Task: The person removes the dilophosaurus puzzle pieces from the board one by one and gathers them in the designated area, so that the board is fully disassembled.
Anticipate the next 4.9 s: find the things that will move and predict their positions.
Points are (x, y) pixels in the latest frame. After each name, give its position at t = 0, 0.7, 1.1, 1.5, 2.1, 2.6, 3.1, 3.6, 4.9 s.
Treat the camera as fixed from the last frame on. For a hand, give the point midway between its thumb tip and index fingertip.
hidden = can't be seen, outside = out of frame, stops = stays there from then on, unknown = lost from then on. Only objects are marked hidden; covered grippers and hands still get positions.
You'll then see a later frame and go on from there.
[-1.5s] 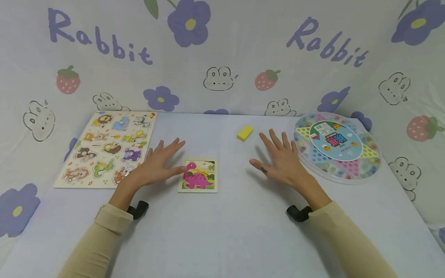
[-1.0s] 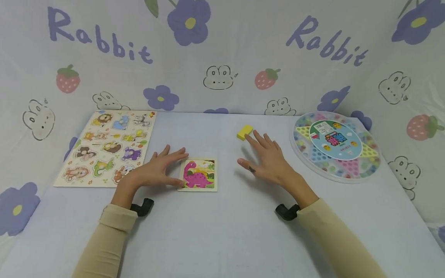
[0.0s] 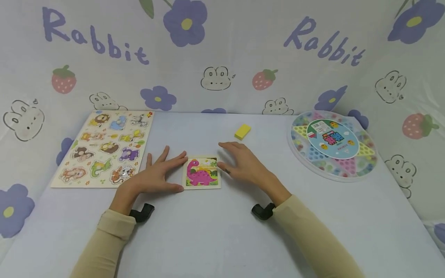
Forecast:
right hand: (222, 153) (205, 160) (201, 160) (201, 160) (202, 160) (203, 159) (203, 158) (203, 158) (199, 161)

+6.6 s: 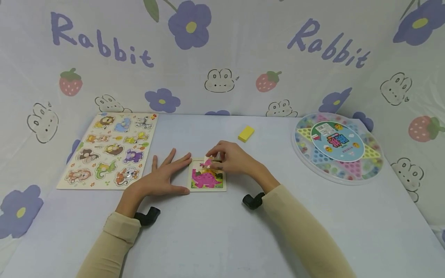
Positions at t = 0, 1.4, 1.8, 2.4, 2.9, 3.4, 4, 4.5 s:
puzzle piece with pink dinosaur neck: (208, 163) (236, 166) (235, 166) (236, 167) hidden hidden hidden hidden
right hand: (213, 160) (238, 164) (239, 164) (238, 162) (225, 160) (212, 164) stops

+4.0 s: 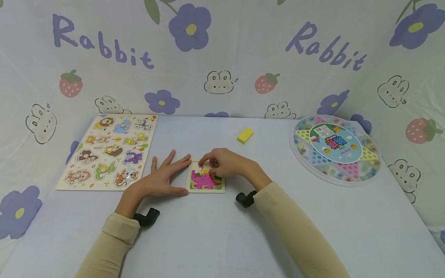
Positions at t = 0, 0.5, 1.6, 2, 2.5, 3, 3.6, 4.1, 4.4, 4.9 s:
cream puzzle piece with pink snout: (205, 166) (205, 166) (205, 166) (205, 165) (205, 165) (206, 165) (206, 165) (210, 164) (216, 164) (231, 164)
right hand: (210, 167) (210, 166) (211, 164) (211, 164) (212, 161) (214, 161) (214, 159) (219, 159) (225, 159) (238, 159)

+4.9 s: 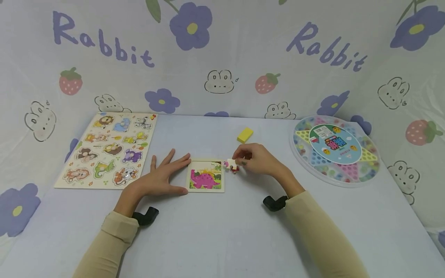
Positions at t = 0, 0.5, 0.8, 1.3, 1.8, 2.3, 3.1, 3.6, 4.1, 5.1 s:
cream puzzle piece with pink snout: (231, 164) (243, 165) (247, 167) (247, 168) (247, 168) (247, 168) (247, 168) (247, 168) hidden hidden
right hand: (238, 159) (249, 161) (253, 162) (253, 163) (253, 163) (252, 163) (251, 166) (250, 164) (240, 161) (219, 168)

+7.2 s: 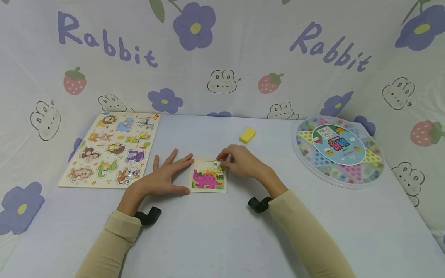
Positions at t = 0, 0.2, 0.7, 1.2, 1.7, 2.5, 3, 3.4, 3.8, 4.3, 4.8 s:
puzzle piece with green leaves: (218, 164) (218, 164) (218, 165) (220, 165) (232, 163) (263, 169) stops
right hand: (223, 161) (223, 160) (224, 159) (226, 159) (237, 157) (266, 162) (267, 163) (266, 163) (266, 163) (259, 160) (239, 164)

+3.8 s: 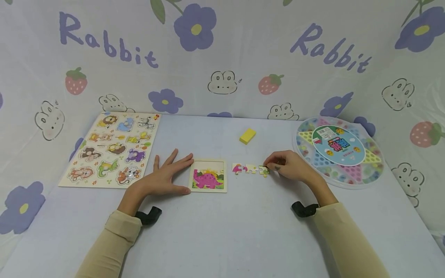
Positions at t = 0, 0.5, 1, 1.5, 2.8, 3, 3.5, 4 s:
right hand: (266, 163) (259, 161) (239, 164) (224, 167) (211, 171) stops

